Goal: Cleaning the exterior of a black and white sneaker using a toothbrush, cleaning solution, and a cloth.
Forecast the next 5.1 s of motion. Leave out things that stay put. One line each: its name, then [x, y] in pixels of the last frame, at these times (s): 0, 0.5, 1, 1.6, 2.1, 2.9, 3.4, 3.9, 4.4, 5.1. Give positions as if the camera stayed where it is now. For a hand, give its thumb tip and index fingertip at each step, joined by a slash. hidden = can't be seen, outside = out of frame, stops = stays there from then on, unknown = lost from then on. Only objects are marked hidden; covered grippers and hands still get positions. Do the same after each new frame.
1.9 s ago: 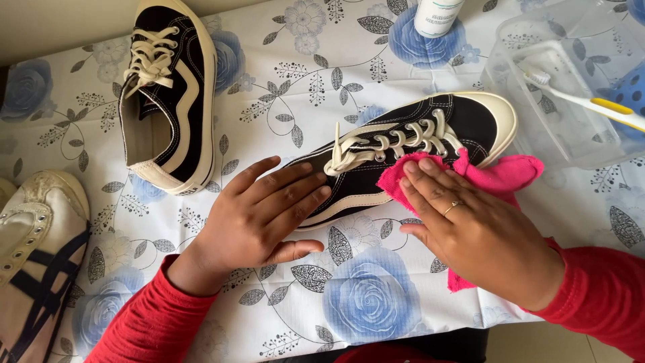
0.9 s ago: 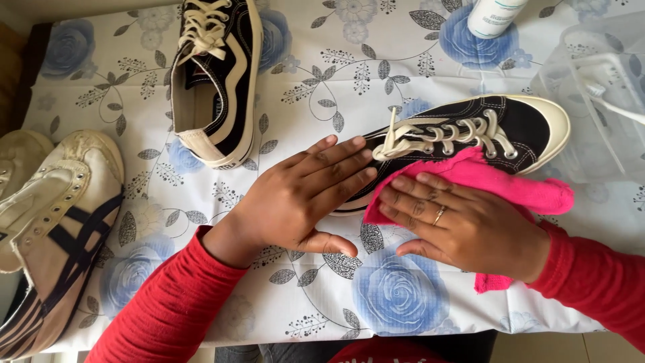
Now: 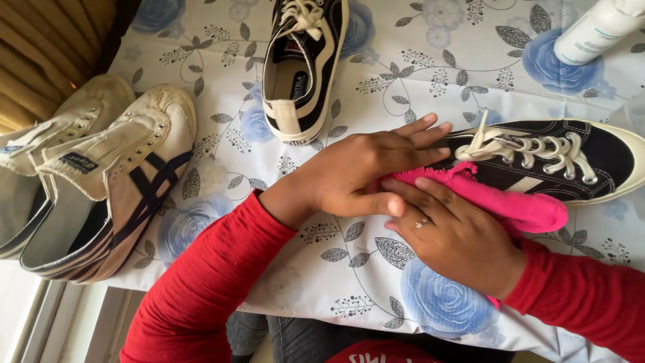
black and white laced sneaker: [509, 161] [497, 165] [516, 166] [519, 157] [542, 155] [538, 156] [536, 157] [527, 155] stops
pink cloth: [484, 204] [490, 208] [496, 211] [542, 218] [581, 238] [578, 230] [588, 259] stops
left hand: [402, 211]/[445, 153] [411, 228]/[445, 160] [411, 232]/[447, 157] [416, 233]/[448, 158] [423, 232]/[455, 154] [429, 231]/[458, 154] [426, 237]/[456, 145] [413, 244]/[447, 134] [418, 242]/[450, 136] [434, 221]/[452, 181]
right hand: [386, 227]/[389, 201] [427, 240]/[419, 216] [410, 242]/[400, 211] [495, 220]/[472, 201] [545, 219]/[529, 194] [527, 266]/[495, 252] [470, 216]/[467, 193] [404, 183]/[411, 188] [430, 186]/[428, 184] [496, 182]/[476, 174]

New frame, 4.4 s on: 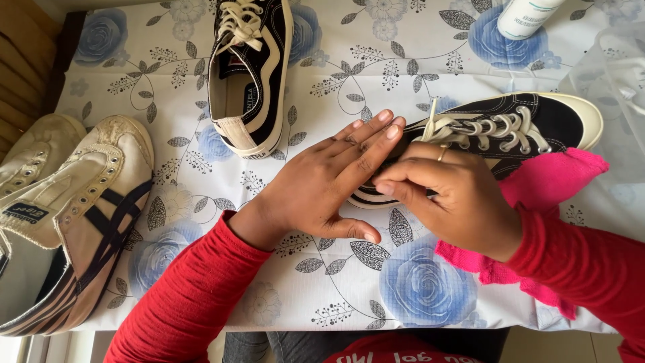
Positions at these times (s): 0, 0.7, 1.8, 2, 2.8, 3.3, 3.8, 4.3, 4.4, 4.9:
black and white laced sneaker: [470, 141] [478, 138] [482, 135] [479, 132] [483, 141] stops
left hand: [379, 243]/[393, 134] [393, 219]/[407, 176] stops
right hand: [384, 186]/[382, 184] [453, 170]/[430, 165] [414, 171]/[416, 169] [437, 168]/[436, 168] [457, 186]/[455, 185] [453, 164]/[465, 169] [452, 209]/[468, 208] [447, 174]/[459, 167] [449, 168]/[462, 169] [480, 169]/[480, 178]

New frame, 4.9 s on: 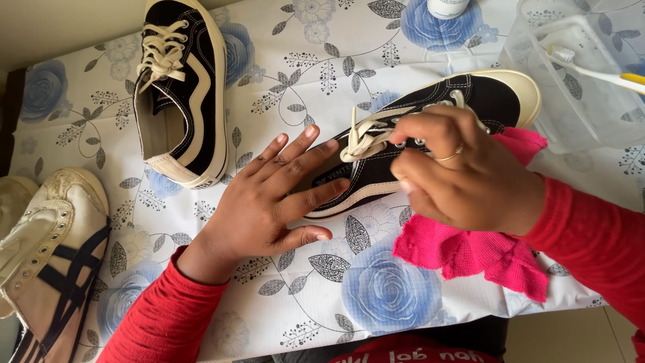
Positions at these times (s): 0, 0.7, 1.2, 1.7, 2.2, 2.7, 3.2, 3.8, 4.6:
right hand: [413, 166]/[416, 175] [433, 139]/[417, 141] [408, 147]/[421, 150] [418, 150]/[425, 153] [413, 152]/[417, 153] [438, 145]/[426, 157] [443, 143]/[422, 154] [434, 205]/[447, 217] [426, 158]/[430, 160]

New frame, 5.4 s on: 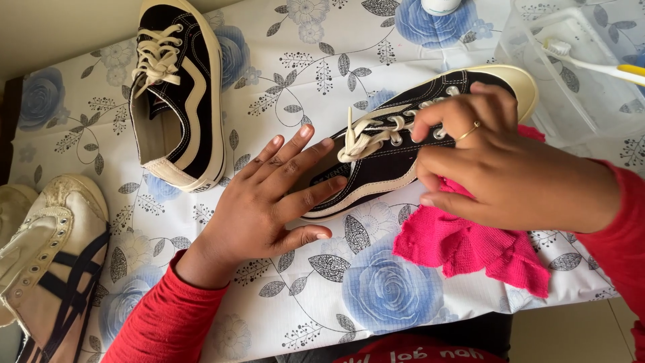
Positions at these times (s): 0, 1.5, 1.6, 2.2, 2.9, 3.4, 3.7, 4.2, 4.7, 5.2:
black and white laced sneaker: [405, 136] [407, 137] [407, 135] [407, 139] [400, 145] [395, 146] [391, 156] stops
left hand: [330, 236]/[343, 182] [343, 222]/[345, 180] [344, 215]/[345, 178] [340, 208]/[333, 194] [337, 192]/[327, 181] [333, 192]/[315, 179] [320, 174]/[305, 168] [333, 181]/[310, 164] [347, 199]/[348, 149] [347, 199]/[348, 146]
right hand: [429, 197]/[446, 188] [441, 168]/[420, 167] [431, 174]/[409, 134] [402, 191]/[371, 103] [438, 196]/[410, 92] [445, 198]/[418, 96] [442, 227]/[418, 106] [441, 216]/[405, 149] [448, 214]/[410, 206] [416, 199]/[406, 199]

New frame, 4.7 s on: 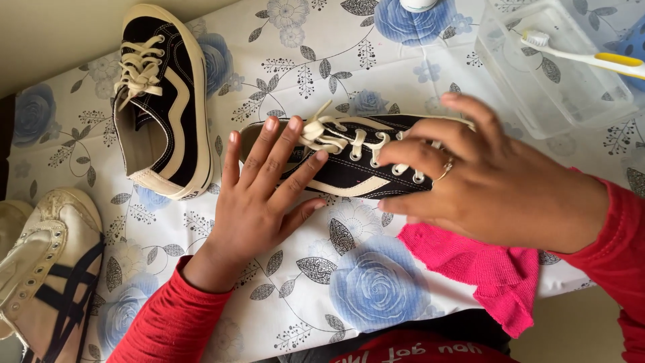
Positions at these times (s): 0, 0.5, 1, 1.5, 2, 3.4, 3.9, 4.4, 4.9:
right hand: [429, 212]/[390, 207] [395, 199]/[385, 199] [388, 170]/[383, 182] [379, 178]/[377, 187] [378, 181]/[376, 188] [404, 192]/[407, 206] [410, 193]/[404, 204] [409, 197]/[411, 206] [407, 203]/[419, 203]

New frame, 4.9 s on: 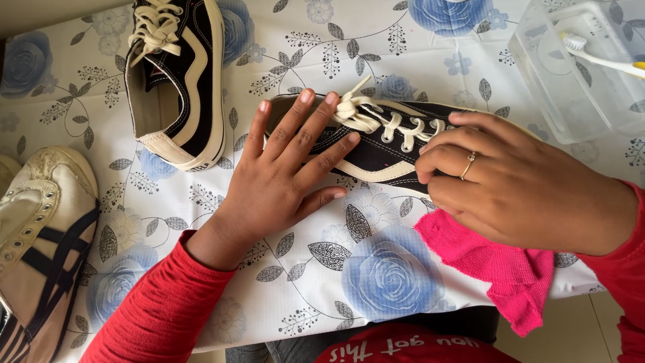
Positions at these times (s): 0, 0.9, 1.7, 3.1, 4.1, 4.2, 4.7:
left hand: [351, 191]/[358, 133] [351, 191]/[358, 133] [353, 190]/[358, 134] [353, 193]/[366, 143] [375, 208]/[391, 158] [377, 206]/[394, 161] [375, 169]/[409, 148]
right hand: [436, 194]/[448, 195] [443, 202]/[457, 207] [430, 193]/[428, 183] [408, 185]/[423, 179] [489, 213]/[489, 214] [499, 212]/[483, 198] [438, 214]/[449, 90]

